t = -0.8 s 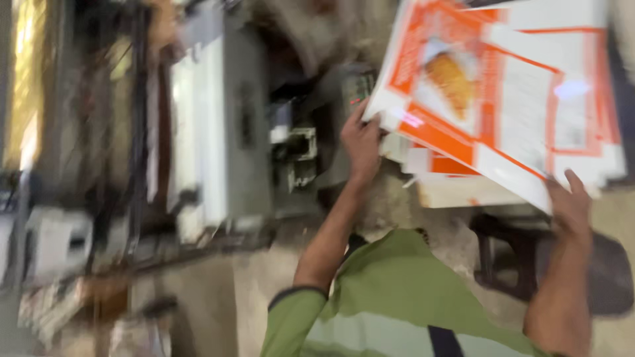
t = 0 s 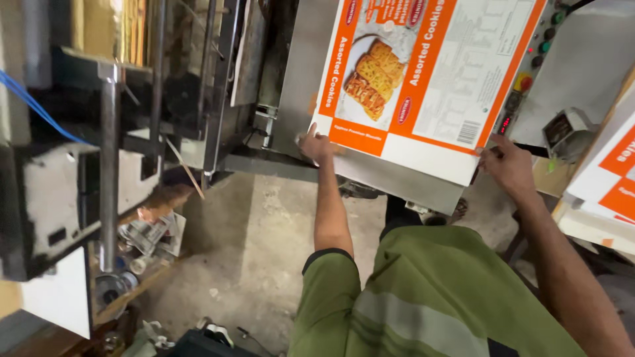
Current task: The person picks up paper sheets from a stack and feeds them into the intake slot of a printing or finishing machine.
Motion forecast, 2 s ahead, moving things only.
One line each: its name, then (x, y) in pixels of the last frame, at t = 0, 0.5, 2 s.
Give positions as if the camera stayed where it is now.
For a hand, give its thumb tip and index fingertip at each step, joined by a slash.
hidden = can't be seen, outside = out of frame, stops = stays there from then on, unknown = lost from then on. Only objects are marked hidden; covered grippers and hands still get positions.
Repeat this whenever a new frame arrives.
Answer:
orange and white cookie box sheet: (422, 64) hidden (474, 61)
orange and white cookie box sheet: (613, 169) outside outside
left hand: (316, 135)/(314, 124) (309, 106)/(312, 97) (362, 138)/(360, 128)
right hand: (476, 151)/(487, 136) (582, 179)/(619, 165) (538, 144)/(552, 130)

